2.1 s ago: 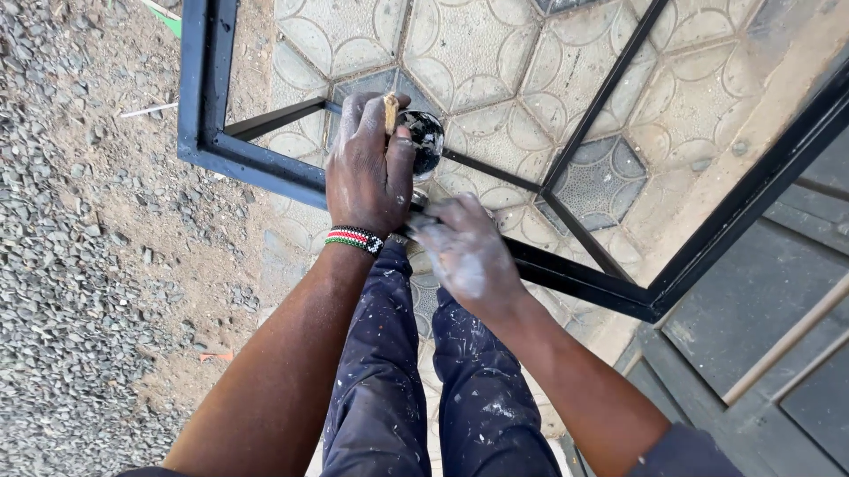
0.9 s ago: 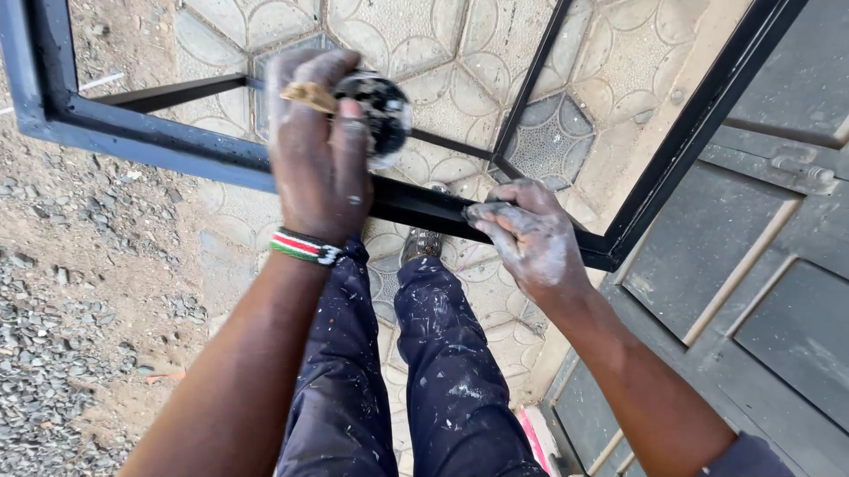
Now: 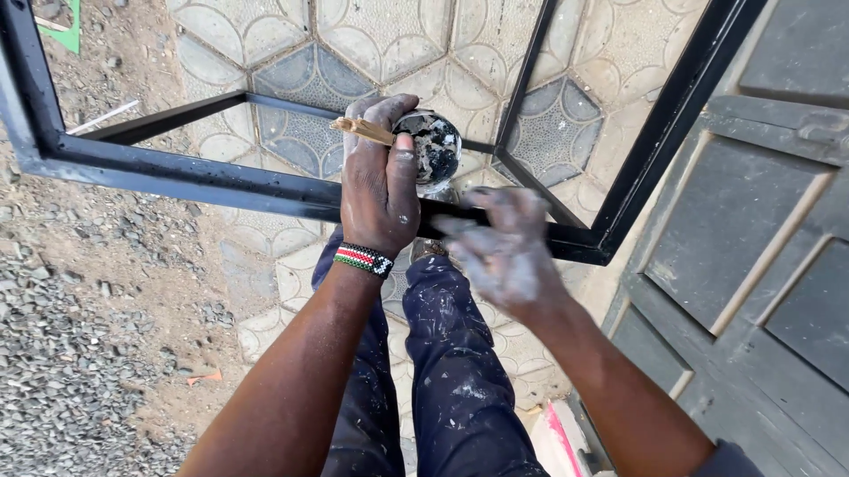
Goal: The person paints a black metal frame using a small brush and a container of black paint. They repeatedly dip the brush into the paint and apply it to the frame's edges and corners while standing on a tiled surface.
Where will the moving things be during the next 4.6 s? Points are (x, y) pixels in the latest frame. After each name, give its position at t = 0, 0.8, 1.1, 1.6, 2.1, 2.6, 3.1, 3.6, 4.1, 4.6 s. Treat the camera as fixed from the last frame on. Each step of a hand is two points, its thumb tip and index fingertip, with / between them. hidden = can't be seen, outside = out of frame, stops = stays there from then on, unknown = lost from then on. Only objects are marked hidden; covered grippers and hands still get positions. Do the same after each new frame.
small round container of black paint: (426, 147) (441, 153) (441, 153) (440, 152) (451, 172) (445, 169) (453, 165) stops
thin wooden brush stick: (365, 130) (403, 133) (406, 132) (402, 134) (427, 141) (432, 123) (437, 131) (440, 132) (447, 125) (450, 121)
small paint-soaked sponge: (448, 225) (563, 237) (535, 236) (534, 242) (451, 163) (454, 181) (551, 229) (541, 239) (517, 231) (505, 227)
left hand: (401, 139)/(414, 99) (429, 139)/(431, 106) (427, 140)/(430, 105) (422, 140)/(428, 103) (432, 150)/(441, 114) (434, 147)/(441, 121) (438, 148)/(439, 122) (436, 151)/(440, 127) stops
right hand: (453, 241)/(452, 233) (548, 248)/(556, 240) (519, 236)/(531, 229) (531, 254)/(527, 244) (464, 192)/(468, 185) (454, 198)/(458, 178) (541, 246)/(546, 228) (544, 253)/(539, 242) (521, 241)/(511, 229) (514, 243)/(510, 223)

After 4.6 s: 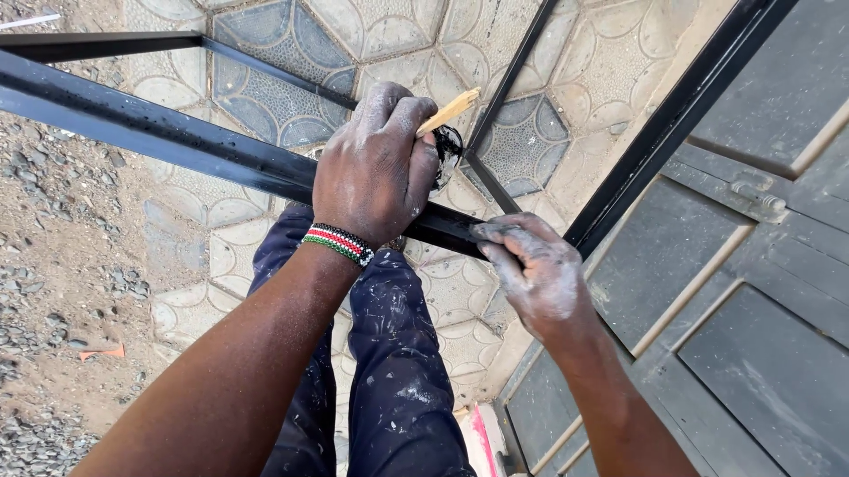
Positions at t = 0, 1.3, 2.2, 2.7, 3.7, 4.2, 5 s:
thin wooden brush stick: (447, 113) (437, 113) (444, 110) (440, 109) (432, 102) (423, 97) (419, 97)
small paint-soaked sponge: (480, 233) (464, 230) (462, 232) (529, 257) (458, 231) (581, 276) (565, 294)
right hand: (487, 251)/(485, 229) (461, 240)/(459, 229) (460, 249)/(446, 237) (533, 269)/(518, 252) (462, 255)/(442, 235) (575, 300)/(557, 279) (560, 298)/(566, 289)

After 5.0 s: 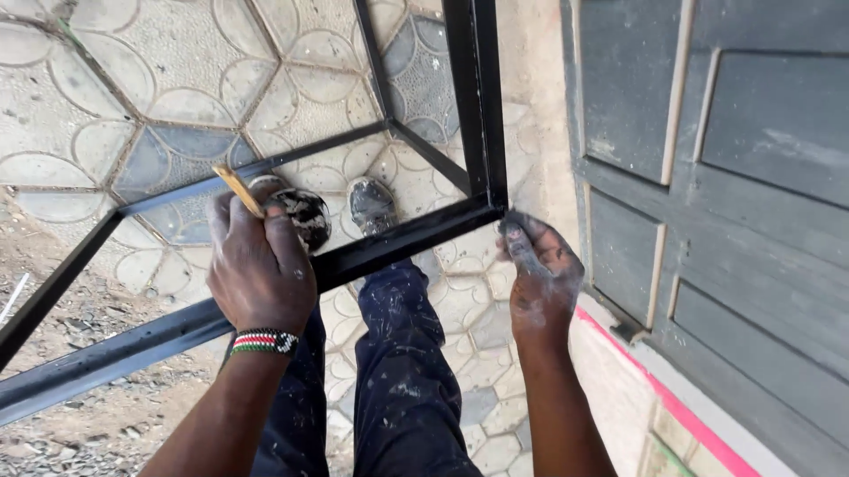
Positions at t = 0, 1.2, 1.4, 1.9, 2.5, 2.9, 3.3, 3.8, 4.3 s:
small round container of black paint: (299, 220) (306, 217) (300, 217) (293, 220) (258, 213) (405, 197) (407, 188) stops
thin wooden brush stick: (240, 191) (250, 183) (227, 182) (215, 188) (136, 196) (363, 167) (367, 163) (369, 166) (385, 159)
small paint-soaked sponge: (512, 223) (442, 245) (486, 246) (483, 206) (385, 282) (510, 220) (497, 191) (493, 189) (506, 210)
left hand: (273, 213)/(278, 193) (278, 207)/(283, 185) (267, 208)/(282, 185) (260, 207)/(271, 184) (216, 208)/(241, 187) (379, 181)/(386, 156) (387, 178)/(387, 146) stops
right hand: (509, 231)/(512, 217) (436, 251)/(440, 242) (485, 247)/(498, 234) (475, 227)/(477, 206) (374, 282)/(369, 268) (509, 233)/(515, 213) (498, 196)/(497, 194) (496, 226)/(488, 205) (502, 207)/(506, 207)

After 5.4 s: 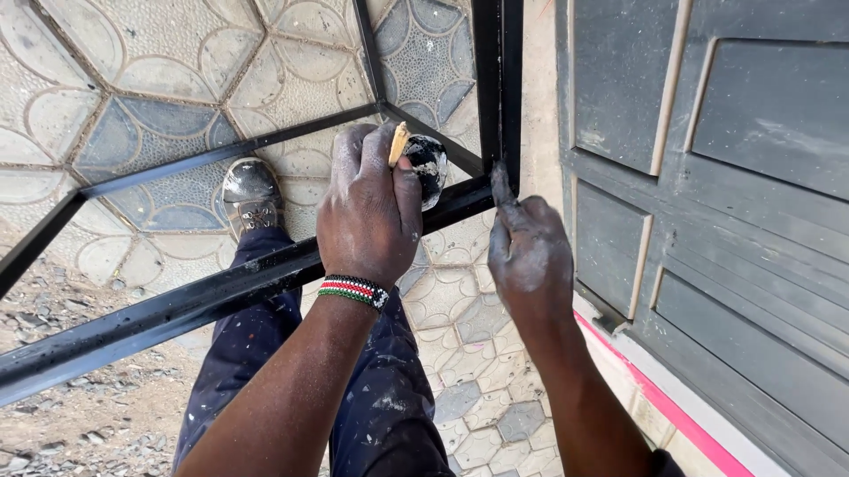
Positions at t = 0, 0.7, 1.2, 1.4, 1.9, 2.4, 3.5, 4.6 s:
thin wooden brush stick: (398, 144) (385, 143) (375, 135) (399, 145) (408, 149) (414, 148) (415, 143) (416, 141)
small paint-soaked sponge: hidden (471, 237) (450, 217) (480, 206) (510, 140) (510, 126) stops
left hand: (401, 161)/(397, 128) (395, 162)/(395, 130) (386, 154)/(379, 122) (398, 156)/(393, 122) (407, 162)/(400, 128) stops
right hand: (500, 219)/(502, 207) (466, 238)/(463, 215) (449, 224)/(453, 214) (485, 214)/(480, 207) (511, 142)/(518, 134) (505, 138)/(507, 134) (514, 132)/(522, 121) (505, 134)/(520, 121)

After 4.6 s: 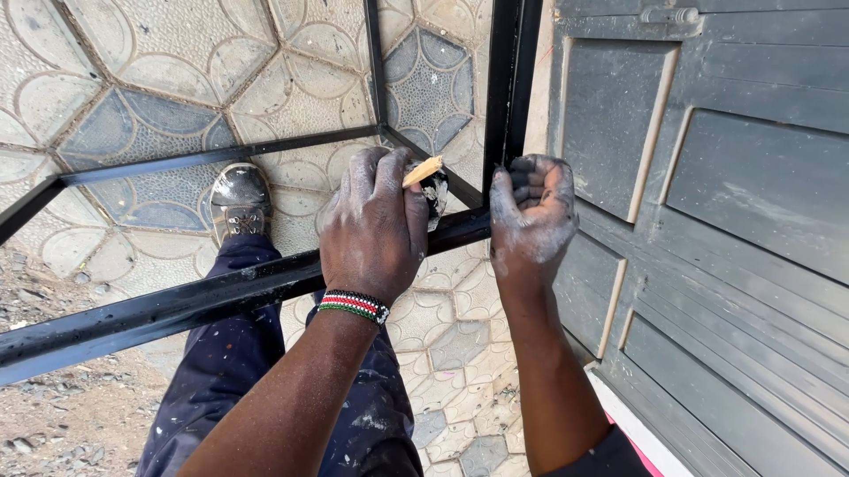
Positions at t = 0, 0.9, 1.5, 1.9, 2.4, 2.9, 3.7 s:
thin wooden brush stick: (422, 172) (417, 171) (421, 174) (416, 171) stops
right hand: (503, 174)/(518, 165) (508, 241)/(492, 210) (506, 191)/(511, 151) (508, 229)/(493, 174) (500, 214)/(501, 161) (498, 265)/(487, 223) (514, 203)/(505, 143)

